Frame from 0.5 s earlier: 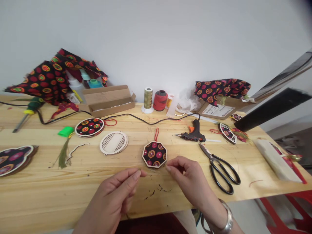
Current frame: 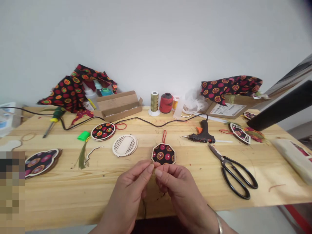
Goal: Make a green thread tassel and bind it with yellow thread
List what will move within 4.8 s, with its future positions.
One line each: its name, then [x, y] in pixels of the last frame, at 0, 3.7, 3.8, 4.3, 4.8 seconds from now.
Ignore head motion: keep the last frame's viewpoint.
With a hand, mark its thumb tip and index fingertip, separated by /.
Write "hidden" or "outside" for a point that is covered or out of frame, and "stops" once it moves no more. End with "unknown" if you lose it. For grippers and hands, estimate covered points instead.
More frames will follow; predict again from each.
left hand: [155, 165]/[158, 163] [155, 167]/[160, 177] [156, 168]/[161, 180] [160, 171]/[165, 186] [160, 173]/[163, 190]

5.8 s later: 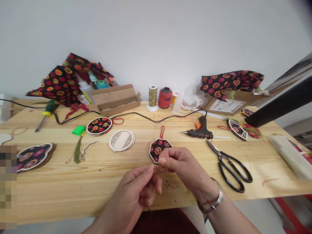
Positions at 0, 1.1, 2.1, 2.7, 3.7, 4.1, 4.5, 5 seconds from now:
green thread tassel: [156, 166] [156, 167] [139, 160] [121, 157] [175, 145] [162, 160] [160, 167] [159, 164]
left hand: [156, 166]/[162, 177] [158, 170]/[162, 173] [138, 156]/[140, 154] [127, 160]/[125, 164] [121, 161]/[129, 154] [143, 161]/[148, 148] [160, 170]/[166, 154] [155, 168]/[164, 168]
right hand: [158, 159]/[165, 167] [156, 157]/[159, 164] [147, 165]/[141, 167] [164, 149]/[162, 154] [180, 141]/[180, 147] [169, 157]/[166, 164] [166, 162]/[164, 172] [165, 160]/[161, 166]

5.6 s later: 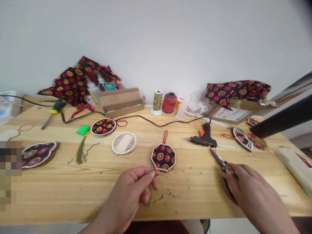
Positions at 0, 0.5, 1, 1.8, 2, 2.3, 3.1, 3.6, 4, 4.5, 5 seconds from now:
green thread tassel: [155, 172] [155, 173] [155, 171] [156, 177] [157, 176] [157, 175] [157, 175] [154, 173] [154, 173] [153, 173] [161, 185]
black-handled scissors: [230, 173] [232, 176] [194, 208] [176, 196] [176, 195] [176, 195] [178, 196] [206, 184] [231, 182] stops
left hand: [157, 171]/[158, 183] [158, 172]/[158, 184] [156, 169]/[157, 181] [160, 176]/[160, 191] [160, 176]/[159, 194] [160, 173]/[159, 191] [161, 174]/[159, 191] [156, 172]/[158, 184] [156, 171]/[159, 181] [155, 173]/[157, 183] [159, 182]/[165, 190]
right hand: [225, 171]/[226, 168] [235, 180]/[234, 176] [189, 210]/[195, 215] [176, 215]/[178, 213] [177, 214]/[175, 213] [178, 211]/[179, 215] [179, 209]/[177, 216] [198, 189]/[204, 188] [232, 184]/[232, 183] [179, 184]/[174, 188] [180, 184]/[177, 194]

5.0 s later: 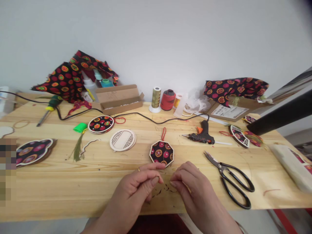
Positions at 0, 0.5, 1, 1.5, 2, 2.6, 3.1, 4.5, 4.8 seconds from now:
green thread tassel: [159, 180] [160, 181] [158, 176] [156, 173] [160, 176] [160, 172] [148, 183] [157, 166] [157, 166]
left hand: [157, 177]/[163, 185] [159, 177]/[164, 188] [157, 174]/[160, 185] [158, 172]/[161, 186] [160, 175]/[160, 191] [159, 172]/[160, 184] [149, 165]/[150, 170] [158, 162]/[163, 157] [159, 163]/[162, 158]
right hand: [178, 179]/[174, 189] [177, 172]/[174, 178] [164, 178]/[163, 173] [164, 185]/[162, 197] [167, 176]/[162, 184] [171, 169]/[166, 170] [168, 181]/[162, 187] [159, 166]/[156, 177] [158, 166]/[156, 178]

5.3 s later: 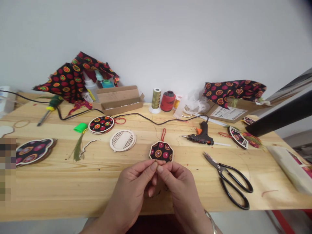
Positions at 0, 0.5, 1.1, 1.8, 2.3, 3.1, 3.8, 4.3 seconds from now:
green thread tassel: [157, 166] [158, 168] [161, 171] [161, 170] [161, 175] [163, 170] stops
left hand: [159, 163]/[165, 164] [160, 165]/[164, 168] [164, 170]/[166, 181] [165, 171]/[165, 183] [165, 174]/[164, 186] [164, 173]/[170, 173] [162, 169]/[164, 179] [163, 171]/[167, 182]
right hand: [157, 165]/[158, 179] [164, 168]/[166, 164] [161, 173]/[157, 167] [163, 167]/[161, 173] [160, 176]/[159, 170] [164, 165]/[167, 173] [163, 169]/[163, 168] [165, 164]/[167, 171]

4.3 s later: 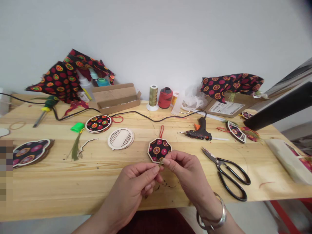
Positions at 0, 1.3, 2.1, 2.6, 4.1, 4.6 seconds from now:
green thread tassel: [160, 164] [165, 162] [159, 184] [155, 181] [143, 184] hidden
left hand: [160, 167]/[164, 177] [157, 167]/[164, 169] [164, 180]/[169, 197] [157, 165]/[158, 171] [141, 140]/[144, 143] [131, 86]/[141, 87]
right hand: [162, 160]/[164, 167] [171, 154]/[175, 160] [169, 194]/[165, 207] [151, 222]/[157, 223] [226, 172]/[225, 167] [227, 173]/[222, 163]

